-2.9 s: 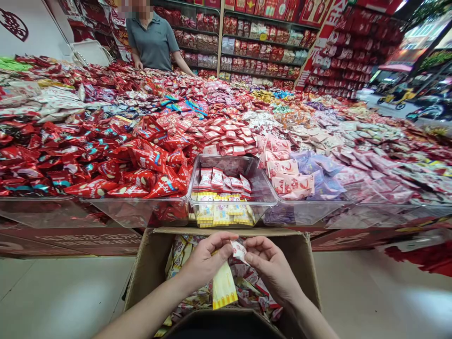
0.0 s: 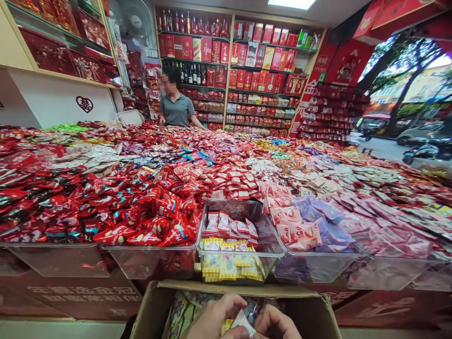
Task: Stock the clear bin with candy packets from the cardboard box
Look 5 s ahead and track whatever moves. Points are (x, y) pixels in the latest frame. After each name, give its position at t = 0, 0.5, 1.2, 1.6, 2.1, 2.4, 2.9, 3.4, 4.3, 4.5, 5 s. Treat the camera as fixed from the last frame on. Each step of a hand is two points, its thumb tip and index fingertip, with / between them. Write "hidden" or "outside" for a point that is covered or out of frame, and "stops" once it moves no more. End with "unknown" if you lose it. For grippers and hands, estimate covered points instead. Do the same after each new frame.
yellow candy packet: (239, 326) (241, 324) (245, 323) (247, 327) (247, 323) (245, 329) (244, 332) (249, 229) hidden hidden hidden
left hand: (241, 334)/(246, 306) (242, 334)/(252, 314) (240, 298)/(241, 296) (249, 324)/(248, 294) (247, 338)/(247, 284) outside/(251, 286) outside/(251, 292) outside/(249, 305) unknown

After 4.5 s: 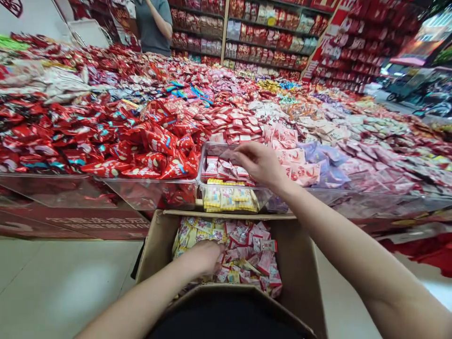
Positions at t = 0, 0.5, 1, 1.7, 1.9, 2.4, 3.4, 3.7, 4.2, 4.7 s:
pink candy packet with red ends: hidden hidden hidden (244, 226) (250, 220) (248, 227) (247, 221) (241, 225) (246, 233) (253, 243)
left hand: (220, 266)/(225, 254) (217, 274)/(225, 258) (217, 277)/(224, 276) (244, 237)/(245, 223) (241, 231)/(241, 217) (239, 230)/(236, 227) (237, 261)/(253, 228) (236, 261)/(250, 230) (245, 269)/(258, 248) (239, 266)/(245, 241)
right hand: (236, 158)/(234, 159) (284, 219)/(282, 222) (285, 218)/(282, 220) (252, 222)/(250, 225) (259, 225)/(256, 220) (266, 236)/(261, 238) (255, 236)/(249, 227) (258, 234)/(246, 225) (244, 250)/(238, 236) (261, 229)/(263, 232)

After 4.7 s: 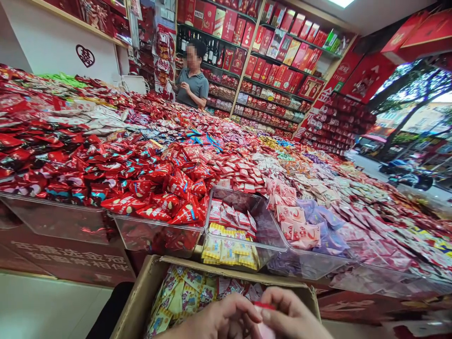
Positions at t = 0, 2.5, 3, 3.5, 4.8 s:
pink candy packet with red ends: (264, 320) (236, 212) hidden hidden hidden
pink candy packet with red ends: hidden hidden hidden (238, 304) (248, 295)
right hand: (273, 300)/(273, 304) (232, 217)/(229, 208) unknown

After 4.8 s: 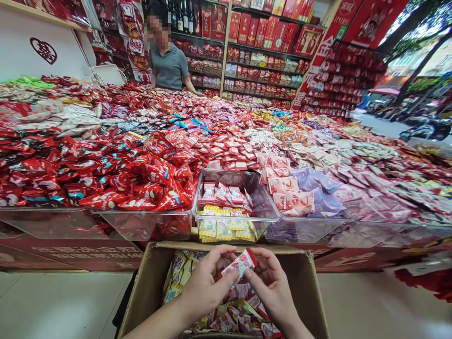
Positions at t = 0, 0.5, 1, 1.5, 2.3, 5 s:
pink candy packet with red ends: (239, 266) (236, 267) (230, 245) (232, 233) (232, 180) hidden
left hand: (232, 269)/(236, 252) (218, 253)/(225, 246) (226, 259)/(224, 242) (221, 262)/(225, 244) (230, 284)/(239, 276) unknown
right hand: (248, 270)/(251, 252) (245, 272)/(247, 267) (237, 257)/(240, 253) (241, 258)/(233, 254) (237, 186)/(238, 190) unknown

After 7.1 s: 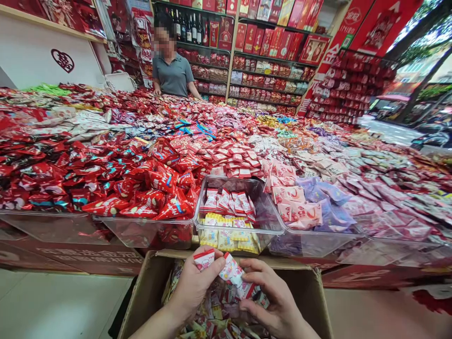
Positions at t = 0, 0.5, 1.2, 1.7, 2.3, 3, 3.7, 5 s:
pink candy packet with red ends: (236, 276) (227, 198) hidden hidden hidden hidden hidden hidden
pink candy packet with red ends: (204, 260) (205, 262) (202, 270) (229, 285) (232, 267) (221, 191) (210, 196) hidden
left hand: (227, 259)/(222, 260) (222, 258)/(221, 262) (195, 242)/(217, 252) (235, 289)/(241, 262) (229, 260)/(225, 266) (219, 256)/(223, 268) (230, 270)/(226, 276) (239, 298)/(237, 289)
right hand: (244, 306)/(242, 281) (235, 203)/(234, 199) (217, 190)/(221, 194) (236, 282)/(233, 291) (246, 275)/(249, 272) (228, 195)/(236, 197) (211, 190)/(215, 194) unknown

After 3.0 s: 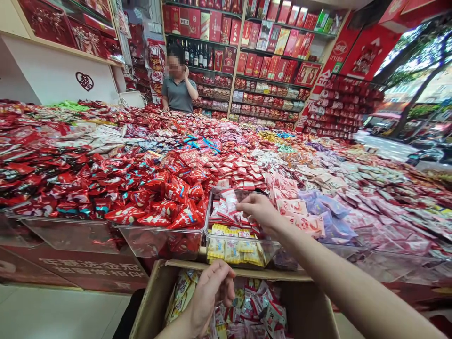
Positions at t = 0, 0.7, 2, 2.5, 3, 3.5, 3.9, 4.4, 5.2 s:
pink candy packet with red ends: (230, 202) (219, 207) hidden hidden hidden hidden hidden hidden hidden
yellow candy packet: hidden hidden hidden hidden hidden hidden (230, 301) (238, 282) (234, 217)
left hand: (230, 265)/(233, 278) (240, 280)/(235, 286) (249, 310)/(247, 301) (225, 317)/(226, 306) (217, 301)/(215, 288) (210, 314)/(215, 296) (237, 324)/(237, 305) (238, 274)/(234, 275) (233, 270)/(235, 284)
right hand: (237, 206)/(244, 208) (220, 201)/(223, 205) unknown

